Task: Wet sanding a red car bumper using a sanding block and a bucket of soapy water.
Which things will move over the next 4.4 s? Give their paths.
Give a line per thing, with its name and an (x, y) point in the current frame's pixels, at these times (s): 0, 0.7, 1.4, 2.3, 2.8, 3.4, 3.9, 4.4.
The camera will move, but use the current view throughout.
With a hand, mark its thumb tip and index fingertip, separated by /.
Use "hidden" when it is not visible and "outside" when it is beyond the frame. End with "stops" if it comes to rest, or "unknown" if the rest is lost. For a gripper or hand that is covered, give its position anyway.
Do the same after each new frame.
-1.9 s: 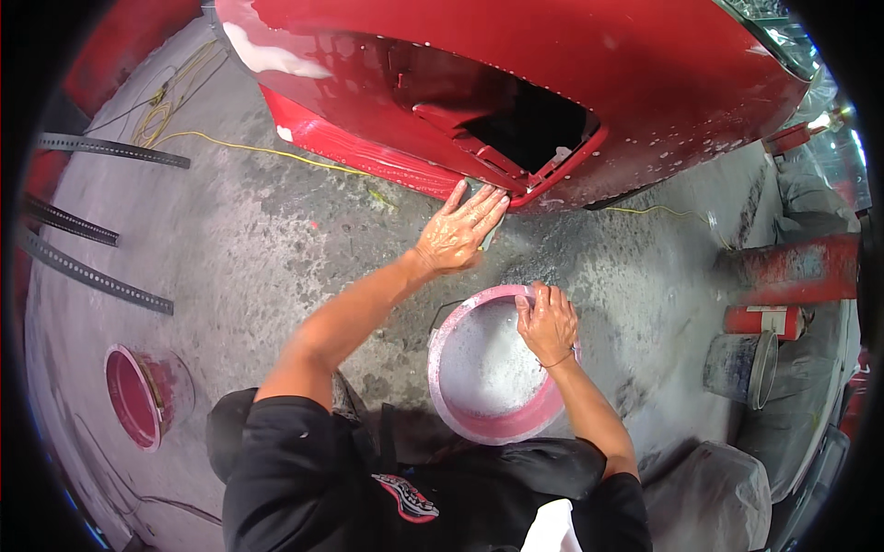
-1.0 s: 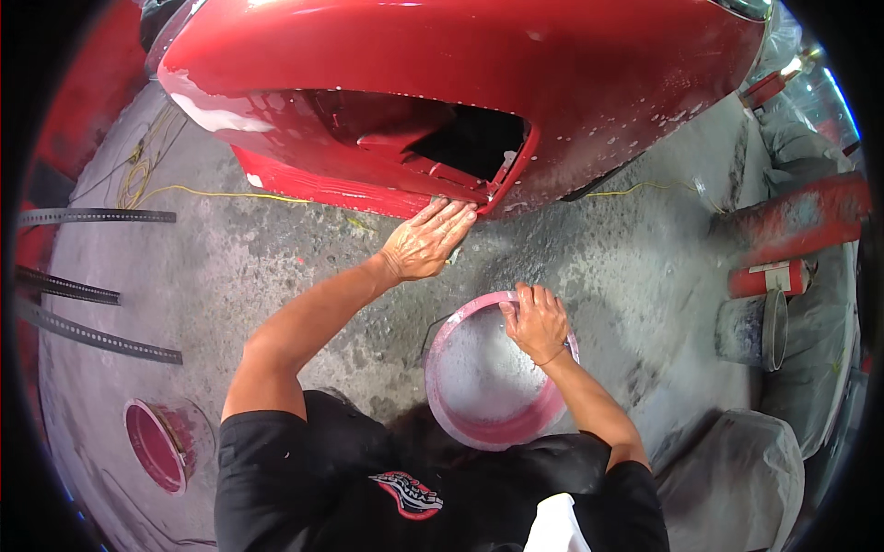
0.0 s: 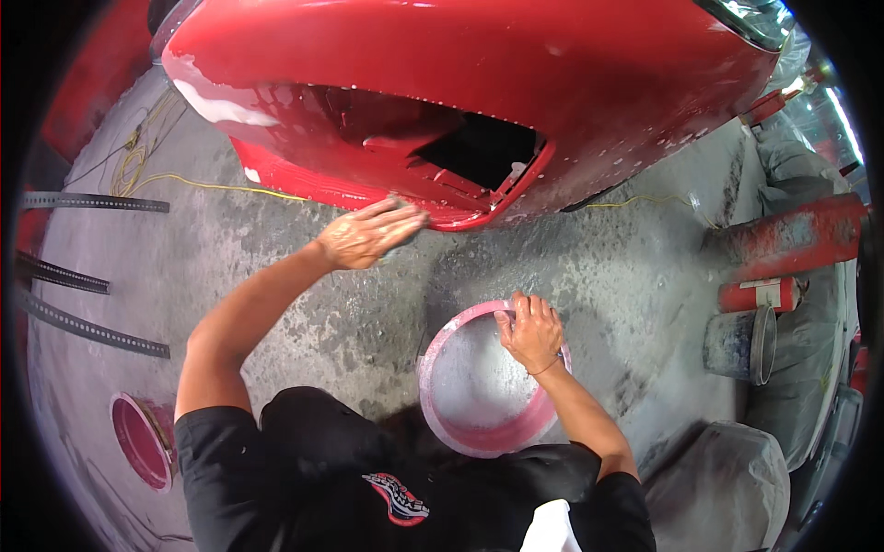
sanding block wrapped in grey sandpaper: (398, 226) (459, 226) (386, 214) (467, 303) (504, 343) (423, 273) (341, 200) (290, 171)
left hand: (391, 247)/(426, 218) (437, 243)/(460, 208) (371, 245)/(396, 205) (400, 283)/(434, 244) (479, 386)/(491, 368) (496, 346)/(503, 339) (361, 198)/(329, 195) (321, 159)/(292, 158)

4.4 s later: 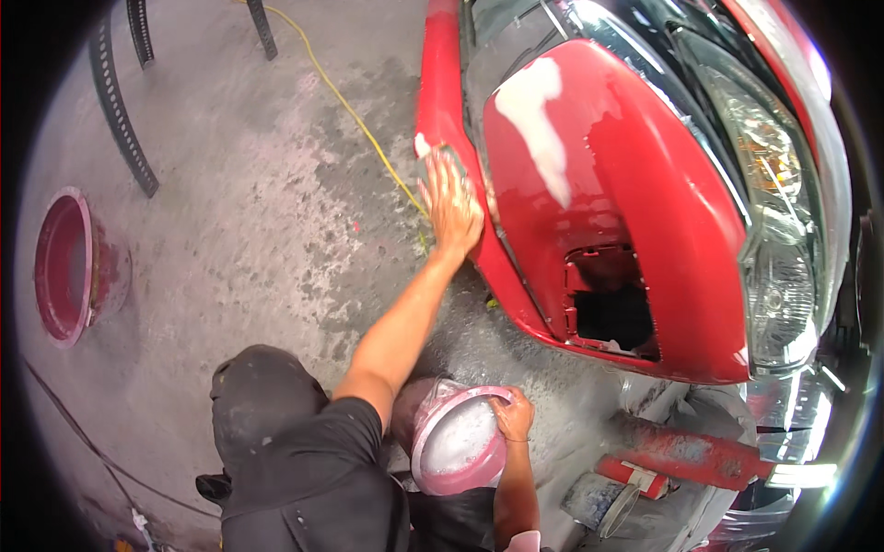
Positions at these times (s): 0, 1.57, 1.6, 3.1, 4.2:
sanding block wrapped in grey sandpaper: (445, 171) (441, 208) (459, 233) (438, 203) (439, 162)
left hand: (479, 191)/(455, 162) (458, 193)/(428, 190) (472, 219)/(441, 216) (470, 201)/(439, 184) (474, 193)/(460, 161)

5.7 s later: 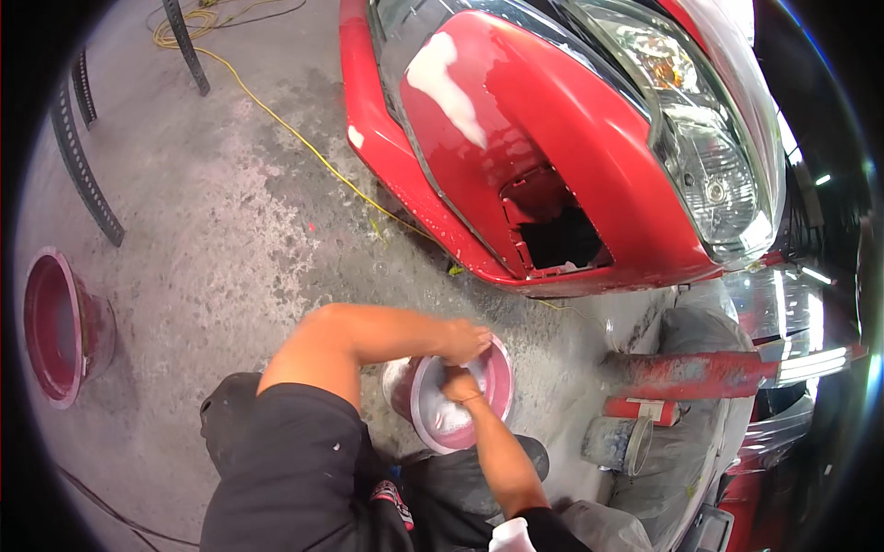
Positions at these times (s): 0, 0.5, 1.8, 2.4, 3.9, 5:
sanding block wrapped in grey sandpaper: hidden (492, 308) (506, 184) (477, 233) (444, 176) (467, 226)
left hand: (462, 358)/(472, 349) (462, 352)/(466, 351) (461, 356)/(465, 353) (460, 351)/(474, 350) (459, 185)/(483, 163) (463, 243)/(488, 223)
right hand: (444, 383)/(449, 379) (507, 307)/(511, 294) (471, 209)/(508, 174) (478, 249)/(479, 213) (495, 330)/(488, 342) (492, 329)/(485, 352)

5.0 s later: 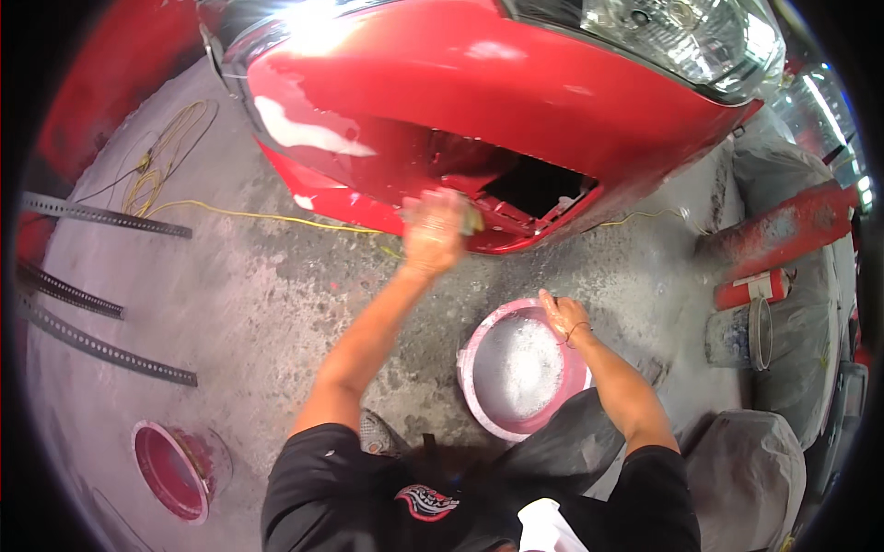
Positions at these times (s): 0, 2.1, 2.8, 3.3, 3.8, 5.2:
sanding block wrapped in grey sandpaper: (449, 217) hidden (554, 328) (592, 293) (680, 197) (474, 67)
left hand: (459, 233)/(464, 203) (548, 337)/(549, 333) (562, 333)/(559, 337) (565, 321)/(564, 307) (533, 320)/(531, 300) (532, 319)/(532, 300)
right hand: (540, 294)/(549, 316) (543, 290)/(550, 295) (540, 346)/(537, 320) (524, 353)/(530, 346) (663, 182)/(673, 138) (470, 84)/(441, 23)

